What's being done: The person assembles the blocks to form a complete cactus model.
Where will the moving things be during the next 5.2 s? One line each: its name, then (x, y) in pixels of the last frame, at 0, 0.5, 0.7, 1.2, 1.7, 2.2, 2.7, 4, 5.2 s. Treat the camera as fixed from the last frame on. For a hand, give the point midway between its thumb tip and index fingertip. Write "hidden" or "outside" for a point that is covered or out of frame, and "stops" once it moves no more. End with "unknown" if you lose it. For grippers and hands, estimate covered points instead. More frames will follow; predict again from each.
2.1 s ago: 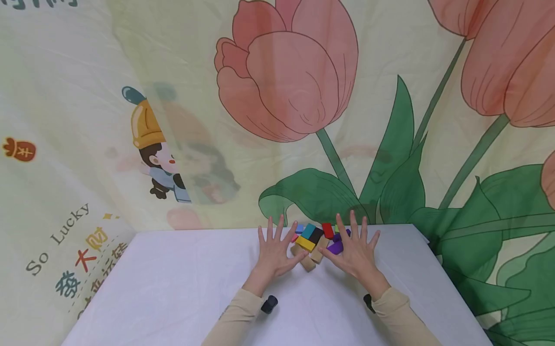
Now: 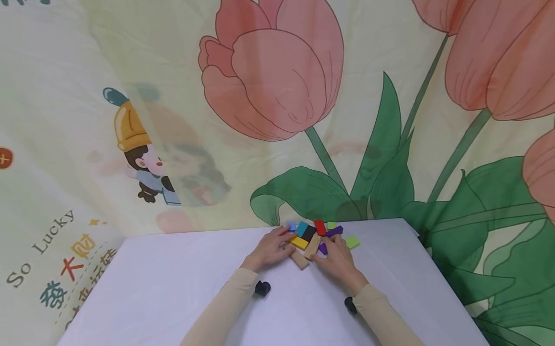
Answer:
long wooden block: (313, 246) (313, 245) (313, 245) (314, 244) (311, 248) (318, 286) (319, 332) outside outside
right hand: (315, 249) (312, 247) (312, 247) (314, 248) (315, 239) (317, 272) (317, 327) (301, 260) (302, 258)

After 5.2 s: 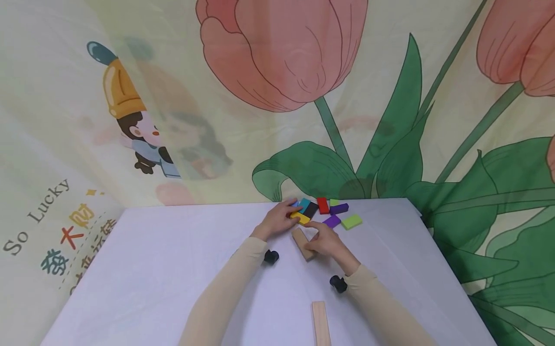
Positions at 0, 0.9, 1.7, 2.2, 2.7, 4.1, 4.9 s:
long wooden block: (303, 243) (317, 267) (317, 279) (316, 282) stops
right hand: (303, 237) (315, 260) (314, 273) stops

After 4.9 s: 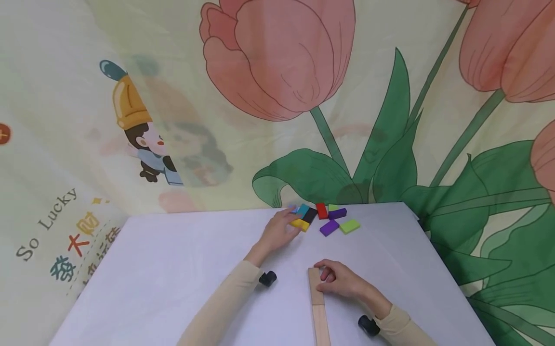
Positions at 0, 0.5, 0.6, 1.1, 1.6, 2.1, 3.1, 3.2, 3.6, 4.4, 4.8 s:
left hand: (300, 224) (308, 291) (310, 307) (320, 326) stops
right hand: (313, 278) (314, 277) (314, 276) (315, 274) (315, 274) (315, 273) (347, 227) (349, 226) (353, 224) (295, 222) (284, 217)

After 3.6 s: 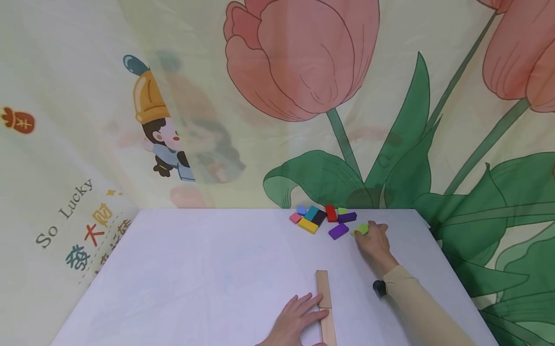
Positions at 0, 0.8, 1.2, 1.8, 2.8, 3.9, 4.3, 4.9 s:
small pink cube: (295, 218) (295, 218) (294, 218) (293, 220) (320, 261) stops
right hand: (363, 229) (304, 223) (294, 218) (292, 220) (319, 257) (320, 254) (341, 232) (334, 227)

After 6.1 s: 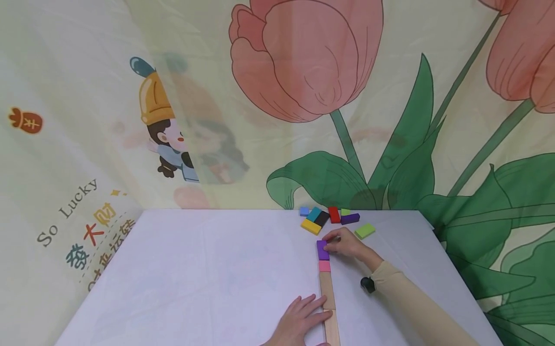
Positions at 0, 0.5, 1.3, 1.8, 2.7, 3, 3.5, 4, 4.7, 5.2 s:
yellow rectangular block: (310, 226) (310, 226) (310, 226) (310, 228) (310, 227) (320, 225) (324, 229) (321, 230) stops
right hand: (322, 245) (322, 244) (324, 227) (316, 228) (313, 230) (322, 229) (326, 226) (322, 226) stops

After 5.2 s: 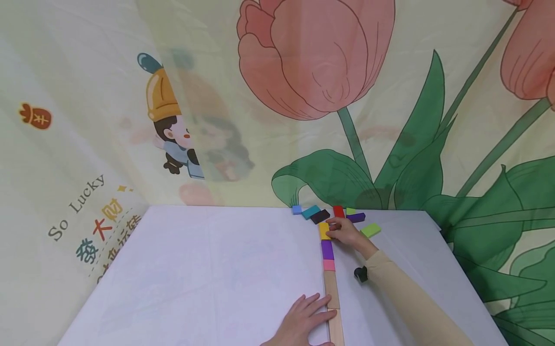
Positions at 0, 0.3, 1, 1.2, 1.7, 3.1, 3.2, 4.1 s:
lime green rectangular block: (371, 230) (371, 230) (371, 230) (371, 230) (370, 231) (351, 276) (351, 278) (349, 284)
right hand: (326, 229) (326, 229) (333, 223) (347, 221) (368, 231) (345, 279) (344, 281) (339, 286)

